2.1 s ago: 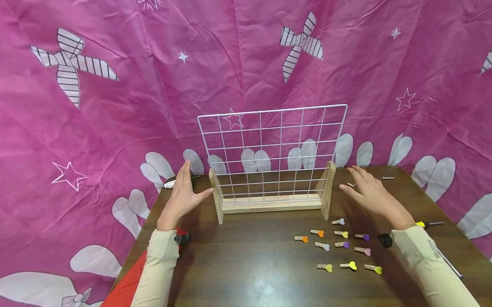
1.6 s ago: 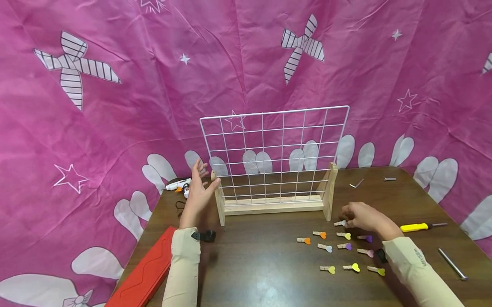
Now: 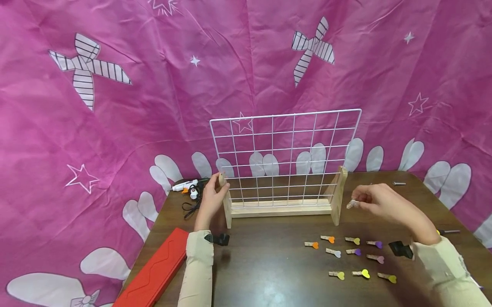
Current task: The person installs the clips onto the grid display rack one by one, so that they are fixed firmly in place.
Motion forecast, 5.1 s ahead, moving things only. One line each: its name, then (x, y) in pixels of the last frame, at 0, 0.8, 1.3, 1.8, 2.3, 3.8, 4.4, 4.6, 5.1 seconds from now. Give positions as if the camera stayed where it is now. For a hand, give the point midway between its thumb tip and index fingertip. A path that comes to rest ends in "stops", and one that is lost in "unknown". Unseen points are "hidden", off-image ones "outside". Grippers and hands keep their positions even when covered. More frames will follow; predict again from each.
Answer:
white heart clip: (353, 204) (315, 151) (277, 123) (241, 115) (219, 112) (214, 116) stops
right hand: (353, 205) (314, 152) (280, 120) (243, 111) (222, 104) (257, 131) (298, 166) (308, 176) (321, 202)

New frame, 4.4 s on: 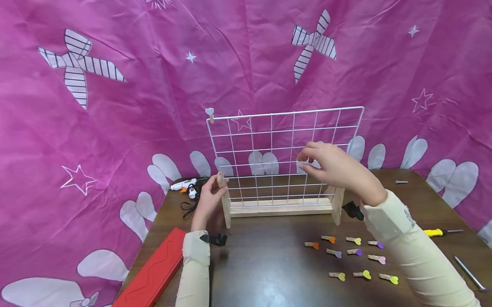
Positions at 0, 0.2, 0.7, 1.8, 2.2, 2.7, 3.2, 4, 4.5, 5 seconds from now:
orange heart clip: (329, 239) (329, 239) (329, 239) (326, 236) (324, 235) (311, 210) (287, 171) (231, 116) stops
right hand: (298, 166) (309, 177) (321, 203) (330, 237) (328, 237) (312, 210) (290, 168) (231, 104) (227, 106) (227, 107)

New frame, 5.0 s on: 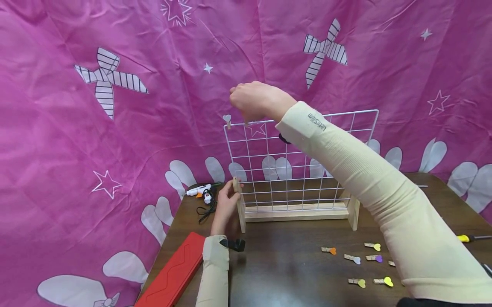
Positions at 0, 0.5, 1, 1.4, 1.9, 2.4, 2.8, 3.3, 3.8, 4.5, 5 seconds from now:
orange heart clip: (329, 250) (329, 250) (329, 250) (329, 250) (329, 250) (329, 250) (327, 250) (325, 250) (320, 230) (291, 161) (266, 116)
right hand: (243, 112) (248, 114) (287, 132) (308, 156) (321, 190) (327, 230) (329, 249) (328, 250) (319, 230) (292, 157) (268, 112)

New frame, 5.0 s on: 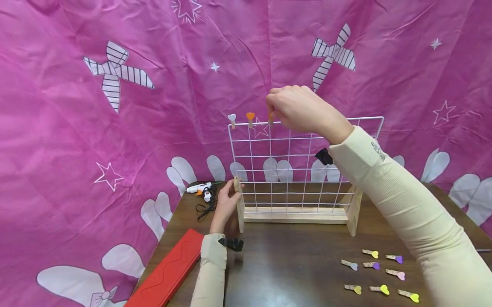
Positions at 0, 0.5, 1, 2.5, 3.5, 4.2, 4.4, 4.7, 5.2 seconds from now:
yellow heart clip: (371, 253) (371, 253) (371, 253) (371, 253) (369, 253) (346, 228) (335, 212) (320, 182) (289, 120)
right hand: (274, 114) (268, 114) (268, 114) (357, 215) (374, 256) (348, 227) (337, 212) (323, 178) (295, 114)

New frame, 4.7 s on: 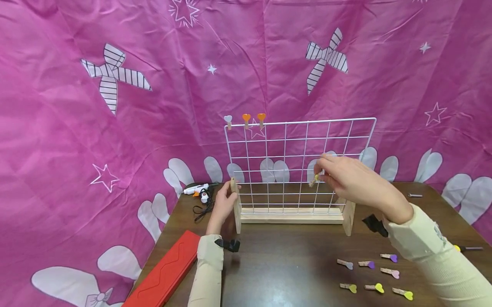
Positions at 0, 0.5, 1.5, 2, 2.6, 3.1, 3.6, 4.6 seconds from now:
yellow heart clip: (314, 180) (284, 120) (273, 118) stops
purple heart clip: (390, 257) (390, 257) (390, 257) (390, 257) (390, 257) (390, 257) (390, 257) (382, 249)
right hand: (318, 177) (290, 114) (276, 115) (307, 133) (344, 174) (365, 214) (389, 252) (387, 254)

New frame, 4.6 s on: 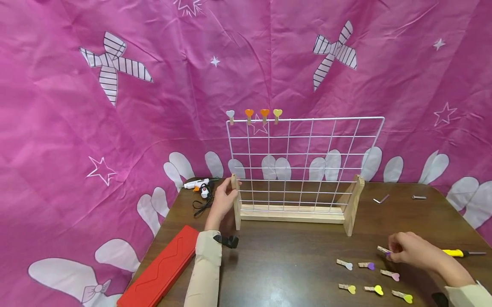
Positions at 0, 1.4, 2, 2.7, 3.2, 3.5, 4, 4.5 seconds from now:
purple heart clip: (385, 252) (305, 128) (292, 117) stops
right hand: (389, 256) (309, 127) (294, 113) (310, 121) (326, 161) (334, 185) (343, 240) (348, 267)

